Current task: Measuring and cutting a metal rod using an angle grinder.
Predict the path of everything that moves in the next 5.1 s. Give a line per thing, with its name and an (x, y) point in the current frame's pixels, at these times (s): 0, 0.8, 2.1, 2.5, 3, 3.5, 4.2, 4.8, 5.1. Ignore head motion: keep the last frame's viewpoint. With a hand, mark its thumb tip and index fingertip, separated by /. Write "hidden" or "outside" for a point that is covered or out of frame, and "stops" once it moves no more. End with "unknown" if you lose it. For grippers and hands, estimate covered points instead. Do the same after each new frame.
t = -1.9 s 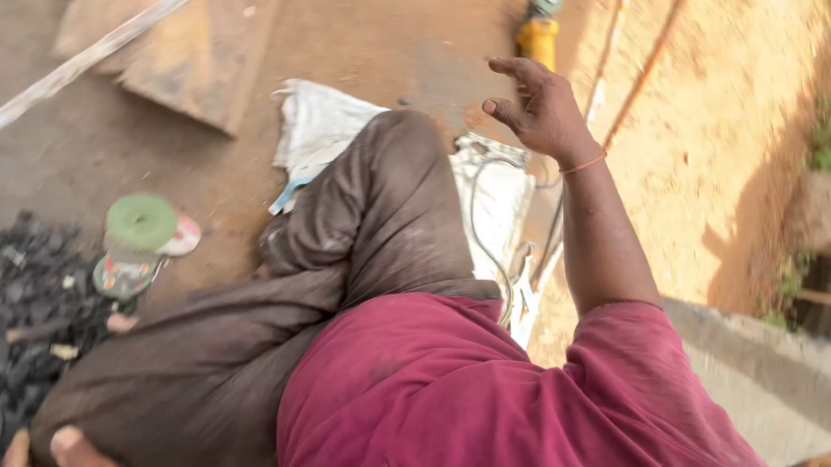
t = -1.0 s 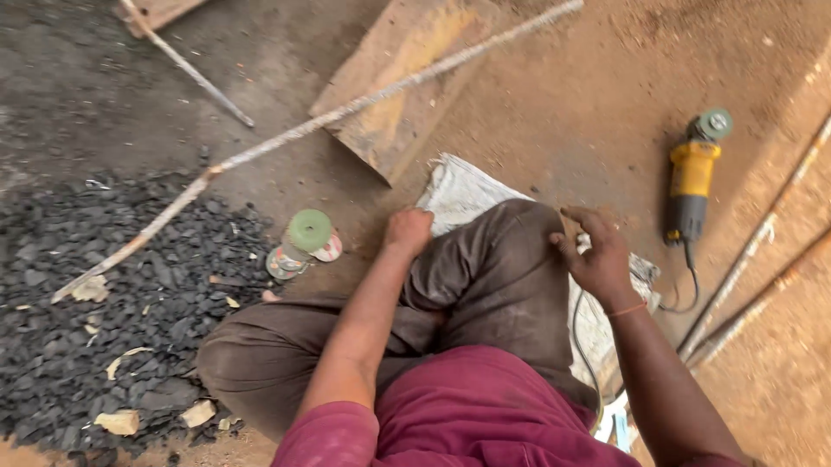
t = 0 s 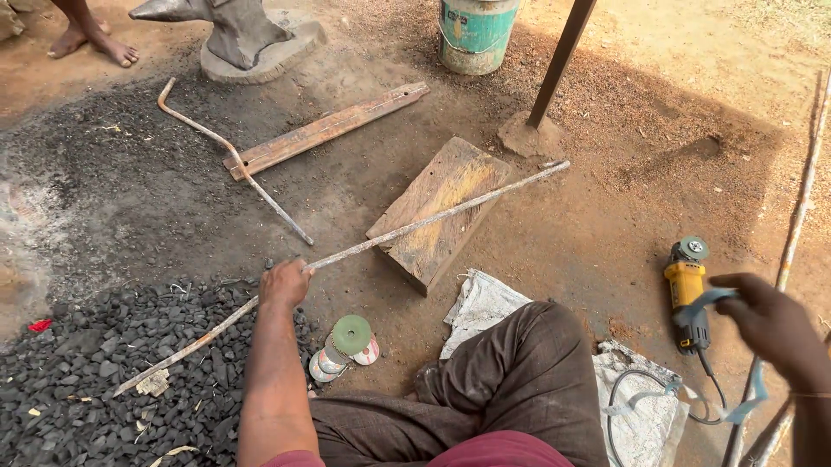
long rusty metal rod with hooked end: (344, 254) (391, 261) (367, 288) (371, 268) (393, 253) (405, 247) (405, 250) (381, 266) (382, 272)
white and blue measuring tape: (708, 301) (508, 324) (390, 272) (395, 257) (413, 247) (409, 257) (410, 258) (411, 265) (417, 269)
left hand: (313, 272)/(302, 269) (397, 272)/(383, 254) (207, 362)/(188, 378) (199, 369)/(186, 377) (198, 365)/(194, 373) (172, 376)/(169, 383) (151, 384)/(137, 399) (408, 271)/(394, 269) (410, 270)/(386, 270)
right hand: (720, 302)/(715, 283) (512, 327)/(509, 322) (402, 268)/(406, 273) (411, 245)/(412, 251) (426, 236)/(426, 235) (420, 245)/(421, 240) (424, 247)/(427, 242) (422, 258)/(426, 256) (424, 263)/(429, 258)

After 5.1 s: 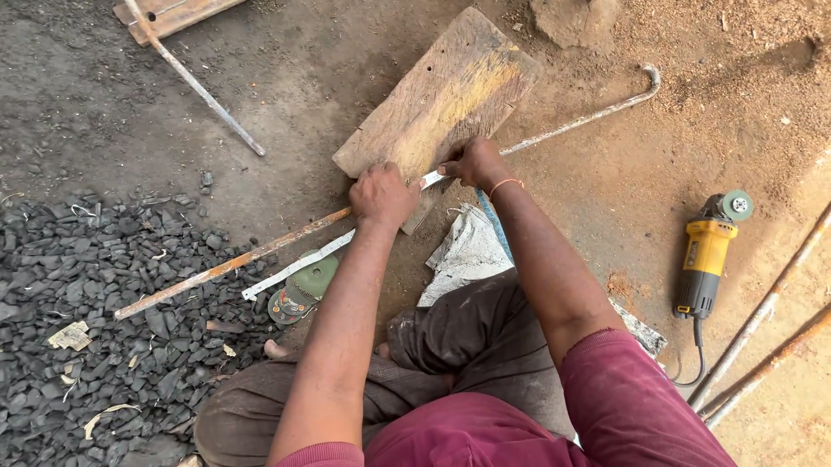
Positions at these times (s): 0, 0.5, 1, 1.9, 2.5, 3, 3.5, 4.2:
long rusty metal rod with hooked end: (392, 197) (314, 213) (277, 232) (291, 229) (282, 230) (282, 231) (331, 216) (278, 226)
white and blue measuring tape: (431, 179) (398, 182) (384, 194) (391, 198) (386, 200) (387, 206) (388, 204) (340, 206)
left hand: (423, 184)/(394, 179) (369, 196)/(333, 196) (304, 227)/(267, 235) (286, 234)/(251, 243) (275, 237)/(238, 248) (273, 240)/(237, 249) (286, 237)/(251, 246) (220, 262)/(184, 272)
right hand: (441, 173)/(447, 166) (438, 167)/(439, 167) (471, 169)/(474, 177) (499, 171)/(504, 171) (508, 169)/(514, 162) (497, 170)/(517, 171) (494, 164)/(507, 153) (438, 154)/(448, 134)

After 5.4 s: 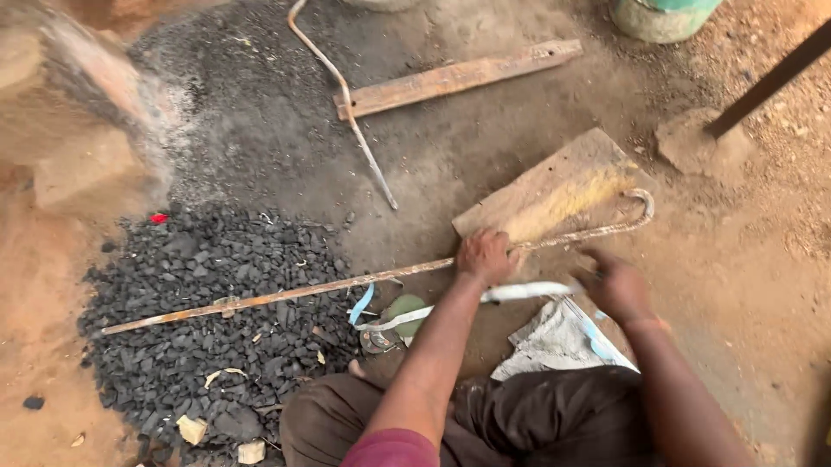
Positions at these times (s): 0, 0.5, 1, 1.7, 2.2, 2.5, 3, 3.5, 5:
long rusty metal rod with hooked end: (383, 275) (397, 274) (412, 270) (377, 280) (390, 277) (395, 278) (392, 284) (393, 285) (378, 287)
white and blue measuring tape: (526, 291) hidden hidden (650, 404) stops
left hand: (517, 256)/(503, 245) (539, 260)/(523, 248) (517, 261)/(501, 250) (508, 262)/(492, 253) (508, 263)/(491, 259) (507, 264)/(492, 258) (516, 268)/(503, 260) (510, 268)/(500, 259) (434, 280)/(417, 278)

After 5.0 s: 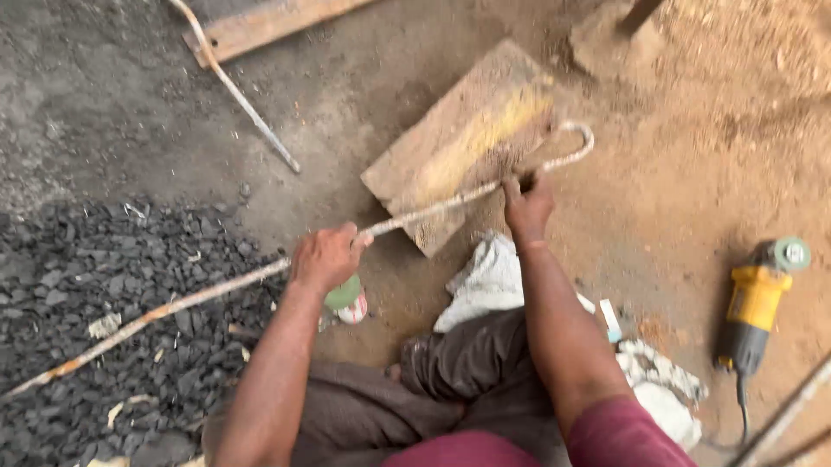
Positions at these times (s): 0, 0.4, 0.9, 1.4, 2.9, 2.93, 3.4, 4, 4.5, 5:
long rusty metal rod with hooked end: (305, 257) (304, 250) (300, 236) (306, 224) (284, 240) stops
yellow and black angle grinder: (757, 302) (757, 302) (757, 302) (757, 302) (757, 302) (757, 302) (757, 302) (741, 285) (685, 289) (593, 319)
left hand: (367, 232)/(348, 234) (367, 229)/(348, 231) (361, 222)/(342, 220) (354, 213)/(348, 218) (248, 208)/(205, 121) (256, 206)/(212, 119) (201, 234)/(121, 195) (346, 275)/(326, 239) (594, 290)/(561, 245) (537, 262)/(558, 241)
right hand: (507, 168)/(515, 167) (508, 171)/(510, 168) (364, 235)/(358, 227) (223, 416)/(185, 431) (587, 130)/(533, 86) (577, 131)/(524, 84) (648, 226)/(693, 209) (729, 255)/(728, 250) (619, 304)/(638, 270) (570, 349)/(595, 313)

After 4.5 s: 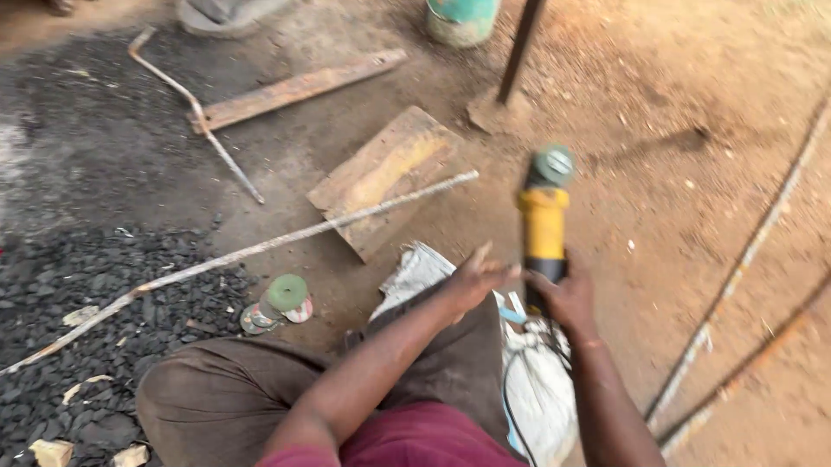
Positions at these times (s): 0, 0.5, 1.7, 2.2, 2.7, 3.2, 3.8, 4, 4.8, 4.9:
long rusty metal rod with hooked end: (247, 252) (247, 252) (247, 252) (315, 206) (325, 194) stops
yellow and black angle grinder: (545, 227) (464, 208) (511, 208) (496, 178) (485, 161) (478, 153) (475, 140) stops
left hand: (507, 267)/(486, 247) (449, 228)/(469, 222) (374, 261)/(357, 234) (346, 216)/(335, 215) (346, 209)/(333, 208) (354, 203)/(339, 206) (360, 199)/(345, 203) stops
right hand: (532, 283)/(544, 257) (480, 291)/(489, 252) (521, 251)/(527, 235) (510, 231)/(529, 208) (494, 213)/(511, 196) (490, 203)/(512, 187) (495, 194)/(512, 173) stops

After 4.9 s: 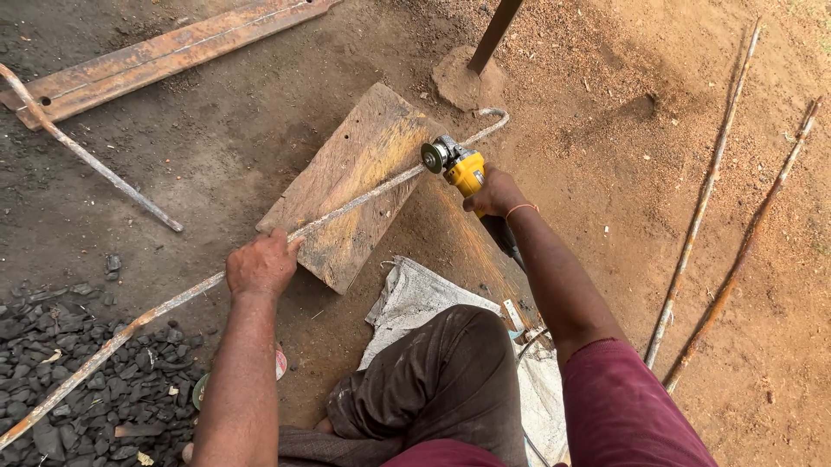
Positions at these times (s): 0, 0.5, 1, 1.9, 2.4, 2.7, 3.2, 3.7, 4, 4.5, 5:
yellow and black angle grinder: (467, 179) (468, 178) (469, 179) (470, 178) (492, 184) (484, 190) (474, 199) (471, 201) (474, 198) (471, 193) (470, 181)
left hand: (299, 241)/(277, 245) (299, 242)/(278, 246) (300, 240)/(278, 245) (301, 239)/(278, 244) (293, 239)/(269, 237) (285, 254)/(262, 261) (291, 251)/(267, 261) stops
right hand: (468, 209)/(481, 176) (468, 207)/(482, 175) (470, 209)/(484, 175) (471, 208)/(485, 175) (484, 212)/(502, 185) (478, 218)/(496, 188) (471, 227)/(485, 199) (471, 231)/(485, 201) (471, 228)/(485, 199) (470, 224)/(484, 195) (470, 212)/(484, 182)

